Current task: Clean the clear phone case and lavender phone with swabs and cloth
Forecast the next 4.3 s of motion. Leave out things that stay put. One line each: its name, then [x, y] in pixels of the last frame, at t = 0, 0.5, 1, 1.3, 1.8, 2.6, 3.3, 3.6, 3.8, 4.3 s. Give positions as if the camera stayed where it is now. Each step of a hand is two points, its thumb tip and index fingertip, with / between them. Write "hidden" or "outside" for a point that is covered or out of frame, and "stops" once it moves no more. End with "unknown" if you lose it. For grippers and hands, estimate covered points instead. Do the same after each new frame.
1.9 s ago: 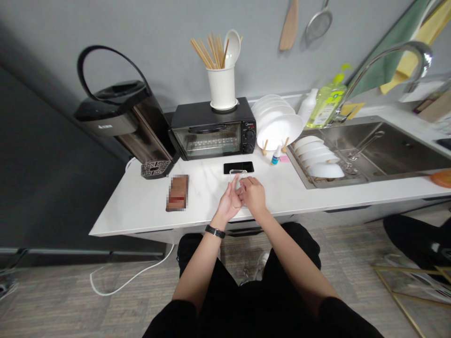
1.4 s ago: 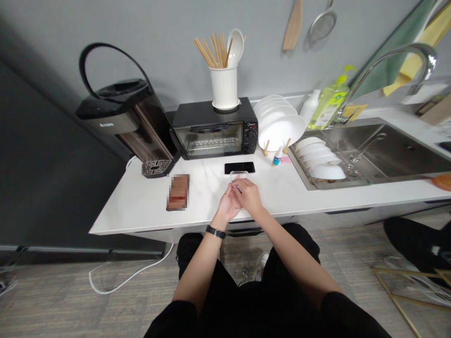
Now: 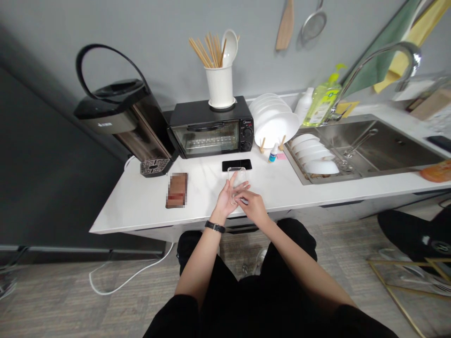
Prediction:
clear phone case: [237, 183] [237, 182] [237, 183] [237, 182] [250, 182] [244, 187] [239, 192] stops
small grey cleaning cloth: [243, 200] [243, 184] [244, 175] [240, 180] [263, 186] [269, 184] [249, 193] [261, 183] [247, 195] [252, 191]
left hand: [229, 178]/[237, 173] [231, 178]/[238, 172] [230, 177]/[237, 172] [231, 179]/[240, 176] [242, 189]/[246, 184] [236, 192]/[238, 188] stops
right hand: [237, 199]/[234, 201] [244, 179]/[239, 180] [243, 172]/[237, 172] [238, 178]/[233, 178] [257, 183]/[257, 170] [263, 180]/[259, 178] [246, 190]/[238, 187] [258, 180]/[252, 178] [242, 191]/[235, 189] [249, 188]/[242, 186]

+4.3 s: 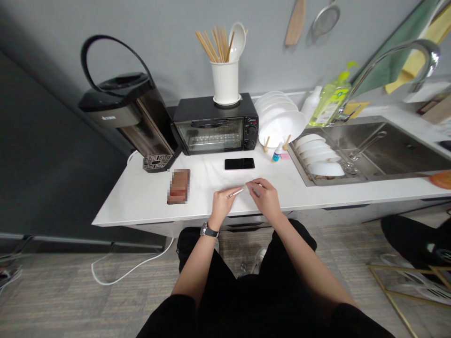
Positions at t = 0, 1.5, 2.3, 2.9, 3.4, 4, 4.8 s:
small grey cleaning cloth: [254, 191] [249, 194] [265, 182] [246, 197] [260, 187] [255, 191] [239, 201]
right hand: [252, 187]/[244, 185] [245, 190]/[238, 188] [262, 179]/[256, 176] [244, 194]/[236, 191] [256, 183]/[250, 181] [252, 187]/[245, 185] [234, 200]/[226, 198]

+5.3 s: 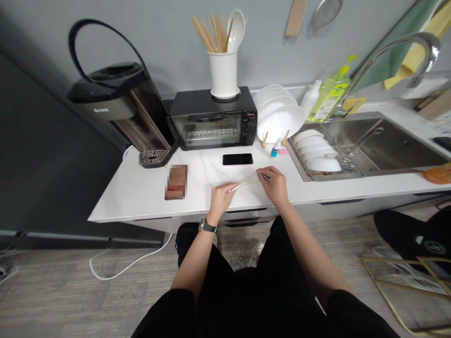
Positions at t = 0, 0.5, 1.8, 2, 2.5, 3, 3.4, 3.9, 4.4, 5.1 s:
clear phone case: [242, 183] [243, 183] [243, 184] [243, 184] [244, 184] [243, 184] [244, 183] [250, 185] [236, 176] [242, 180]
small grey cleaning cloth: [265, 176] [237, 195] [268, 176] [267, 177] [238, 196] [265, 176] [238, 196] [278, 178] [274, 179] [266, 181]
left hand: [236, 189]/[240, 185] [231, 190]/[238, 190] [237, 188]/[240, 186] [237, 188]/[240, 185] [231, 191]/[239, 190] [237, 189]/[241, 186] [231, 190]/[239, 189] [238, 189]/[242, 186] [236, 174]/[234, 171] [242, 183]/[248, 178]
right hand: [261, 173]/[256, 172] [234, 193]/[227, 192] [263, 174]/[258, 173] [261, 176]/[255, 174] [234, 194]/[227, 192] [261, 174]/[256, 173] [233, 193]/[226, 191] [277, 171]/[275, 172] unknown

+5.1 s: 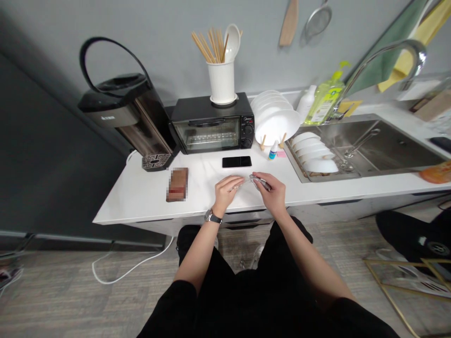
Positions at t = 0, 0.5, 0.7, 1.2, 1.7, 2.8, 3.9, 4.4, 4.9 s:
small grey cleaning cloth: [262, 182] [244, 194] [255, 189] [248, 194] [261, 185] [255, 188] [245, 197] [259, 186] [246, 196]
right hand: [255, 181]/[253, 175] [241, 192]/[232, 188] [250, 186]/[242, 181] [242, 191]/[235, 187] [256, 181]/[250, 177] [251, 185]/[245, 181] [242, 192]/[235, 188] [254, 182]/[249, 178] [243, 192]/[235, 189]

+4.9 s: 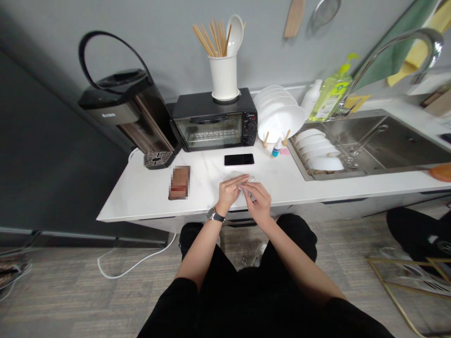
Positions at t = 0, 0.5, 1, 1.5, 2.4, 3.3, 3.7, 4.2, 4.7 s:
clear phone case: [242, 181] [242, 181] [241, 181] [242, 182] [241, 182] [241, 181] [241, 182] [247, 179] [253, 180]
small grey cleaning cloth: [249, 194] [262, 185] [248, 196] [262, 186] [261, 186] [261, 187] [248, 194] [266, 189] [277, 181]
left hand: [241, 183]/[250, 179] [243, 184]/[251, 180] [241, 184]/[250, 179] [243, 184]/[251, 180] [242, 184]/[250, 180] [243, 185]/[250, 180] [243, 184]/[250, 180] [251, 180]/[257, 177] [253, 182]/[253, 176]
right hand: [246, 191]/[238, 187] [259, 180]/[253, 176] [245, 191]/[237, 188] [257, 181]/[251, 178] [256, 181]/[250, 177] [256, 182]/[249, 178] [247, 190]/[238, 186] [262, 186]/[257, 178] [273, 177]/[269, 174]

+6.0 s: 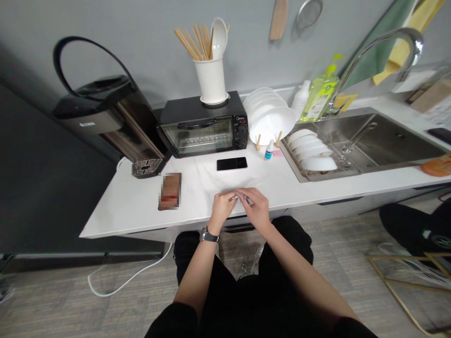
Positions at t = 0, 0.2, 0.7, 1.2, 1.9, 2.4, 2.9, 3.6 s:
small grey cleaning cloth: [247, 199] [240, 203] [266, 181] [237, 202] [266, 181] [238, 203] [264, 181] [237, 203]
right hand: [241, 195]/[235, 191] [234, 199]/[226, 196] [262, 176]/[257, 173] [234, 199]/[226, 195] [263, 176]/[257, 174] [235, 199]/[225, 196] [258, 178]/[253, 176] [237, 197]/[227, 193]

